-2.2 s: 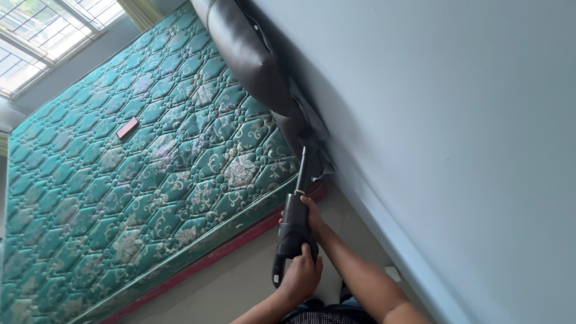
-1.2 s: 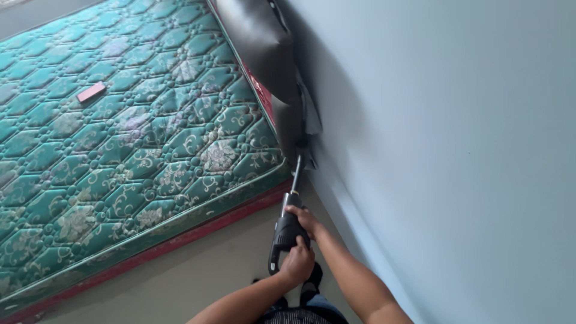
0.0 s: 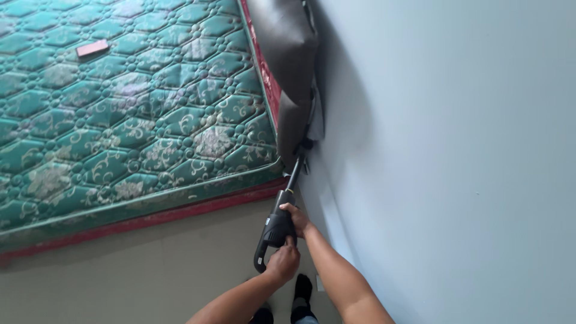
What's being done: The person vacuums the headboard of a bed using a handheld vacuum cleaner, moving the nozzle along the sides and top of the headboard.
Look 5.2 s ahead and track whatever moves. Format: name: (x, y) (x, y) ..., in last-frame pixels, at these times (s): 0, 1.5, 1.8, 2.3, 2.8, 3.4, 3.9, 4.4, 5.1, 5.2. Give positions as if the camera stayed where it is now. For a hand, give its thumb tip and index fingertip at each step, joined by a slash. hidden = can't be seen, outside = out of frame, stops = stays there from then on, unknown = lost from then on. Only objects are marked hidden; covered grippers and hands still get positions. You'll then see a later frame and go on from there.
black handheld vacuum cleaner: (282, 214) (290, 217) (299, 220) (300, 210) (297, 192) (299, 183) (302, 192) (281, 175) (212, 99) (202, 92)
left hand: (292, 258)/(290, 255) (305, 253)/(294, 243) (314, 253)/(305, 247) (313, 249)/(305, 243) (312, 236)/(305, 226) (313, 231)/(314, 231) (304, 237)/(310, 242) (264, 220)/(273, 222) (161, 114)/(158, 106) (155, 121)/(151, 104)
right hand: (282, 206)/(275, 213) (290, 208)/(287, 211) (297, 212)/(304, 209) (296, 206)/(296, 201) (291, 189)/(295, 182) (294, 180)/(302, 174) (320, 179)/(283, 186) (305, 157)/(272, 164) (239, 93)/(224, 89) (237, 89)/(220, 84)

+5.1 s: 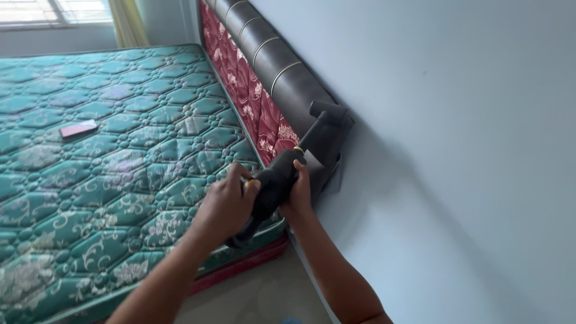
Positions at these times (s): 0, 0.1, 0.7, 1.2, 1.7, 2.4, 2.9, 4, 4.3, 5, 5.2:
black handheld vacuum cleaner: (284, 168) (279, 163) (265, 138) (264, 126) (273, 120) (260, 94) (267, 102) (267, 112) (282, 123) (263, 107) (263, 106)
left hand: (253, 184)/(245, 178) (258, 191)/(250, 176) (228, 142)/(222, 145) (241, 133)/(242, 145) (253, 112)/(251, 125) (244, 85)/(241, 97) (253, 93)/(249, 103) (249, 106)/(245, 117) (265, 117)/(267, 126) (249, 103)/(250, 114) (249, 106)/(250, 114)
right hand: (299, 161)/(281, 159) (297, 158)/(278, 154) (278, 136)/(265, 132) (281, 126)/(265, 127) (288, 123)/(271, 128) (275, 96)/(258, 101) (285, 107)/(268, 108) (282, 117)/(267, 119) (301, 133)/(281, 136) (280, 110)/(262, 111) (278, 109)/(261, 112)

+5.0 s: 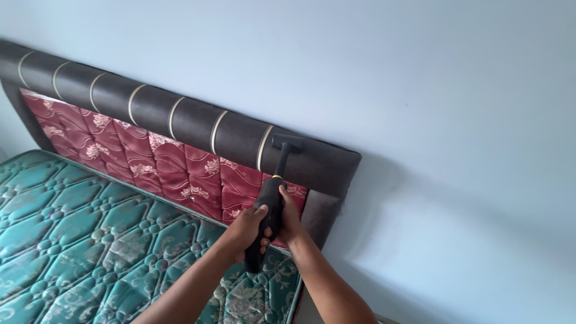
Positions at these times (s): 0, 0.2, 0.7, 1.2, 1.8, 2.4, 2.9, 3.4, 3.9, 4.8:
black handheld vacuum cleaner: (271, 195) (268, 195) (301, 198) (291, 197) (278, 192) (271, 199) (322, 219) (275, 211) (270, 217) (321, 243)
left hand: (265, 206)/(270, 216) (264, 208)/(268, 216) (301, 211)/(303, 215) (285, 214)/(288, 222) (269, 208)/(274, 215) (261, 215)/(266, 222) (316, 238)/(319, 245) (267, 230)/(270, 237) (263, 240)/(268, 245) (320, 271)/(321, 280)
right hand: (284, 186)/(262, 198) (280, 185)/(259, 198) (316, 192)/(293, 201) (304, 191)/(283, 199) (292, 185)/(271, 193) (284, 192)/(261, 202) (337, 215)/(309, 222) (288, 202)/(268, 210) (282, 209)/(262, 217) (329, 234)/(310, 243)

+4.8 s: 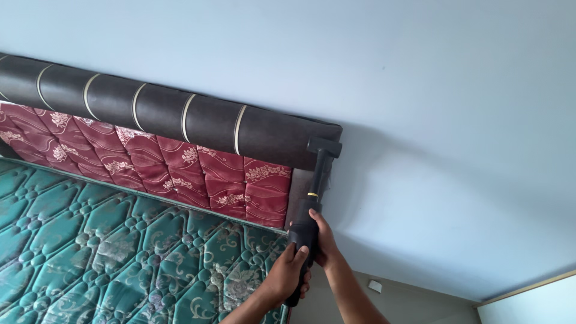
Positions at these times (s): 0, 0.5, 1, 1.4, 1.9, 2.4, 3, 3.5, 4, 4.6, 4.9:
black handheld vacuum cleaner: (306, 220) (270, 216) (226, 211) (249, 218) (284, 229) (301, 231) (327, 238) (300, 230) (268, 217) (295, 225) (322, 234)
left hand: (306, 247)/(308, 256) (265, 246)/(270, 251) (220, 239)/(225, 247) (246, 249)/(252, 253) (283, 263)/(288, 262) (304, 267)/(306, 265) (339, 276)/(340, 276) (293, 270)/(302, 270) (255, 253)/(266, 257) (283, 263)/(296, 264) (312, 274)/(325, 279)
right hand: (313, 209)/(295, 220) (274, 207)/(265, 217) (227, 203)/(219, 212) (251, 212)/(244, 220) (287, 223)/(277, 231) (305, 225)/(292, 232) (331, 233)/(318, 237) (292, 226)/(295, 224) (267, 215)/(265, 212) (293, 227)/(290, 217) (322, 238)/(323, 224)

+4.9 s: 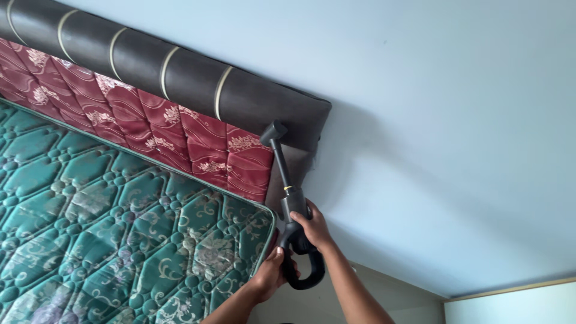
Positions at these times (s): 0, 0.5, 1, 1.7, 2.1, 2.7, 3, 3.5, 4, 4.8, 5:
black handheld vacuum cleaner: (294, 210) (333, 217) (328, 213) (301, 219) (302, 200) (295, 221) (296, 202) (294, 226) (299, 205) (291, 210) (288, 217)
left hand: (279, 247)/(292, 254) (315, 254)/(330, 262) (340, 252)/(334, 255) (328, 263)/(313, 264) (328, 246)/(312, 248) (322, 266)/(306, 267) (322, 250)/(307, 251) (318, 270)/(305, 270) (324, 250)/(310, 249) (307, 259)/(294, 248) (298, 270)/(298, 257)
right hand: (292, 212)/(297, 199) (330, 222)/(340, 206) (340, 214)/(322, 213) (309, 206)/(291, 211) (311, 188)/(290, 190) (302, 209)/(283, 212) (304, 190)/(283, 195) (303, 213)/(280, 215) (310, 193)/(284, 193) (307, 198)/(285, 201) (301, 205)/(280, 209)

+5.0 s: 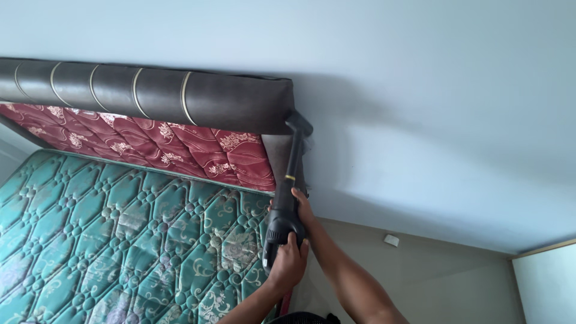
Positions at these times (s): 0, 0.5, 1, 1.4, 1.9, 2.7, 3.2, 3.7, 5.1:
black handheld vacuum cleaner: (284, 202) (286, 198) (287, 204) (286, 193) (288, 204) (279, 194) (297, 192) (273, 174) (298, 186)
left hand: (303, 251)/(302, 239) (307, 249)/(304, 237) (307, 254)/(308, 238) (305, 251)/(308, 233) (312, 246)/(298, 234) (270, 229)/(278, 225) (293, 229)/(308, 234) (267, 210)/(284, 213) (292, 222)/(310, 228)
right hand: (294, 188)/(276, 195) (297, 183)/(277, 192) (297, 189)/(280, 196) (295, 179)/(276, 185) (295, 188)/(279, 197) (280, 192)/(281, 191) (294, 193)/(298, 193) (262, 176)/(271, 176) (290, 188)/(304, 186)

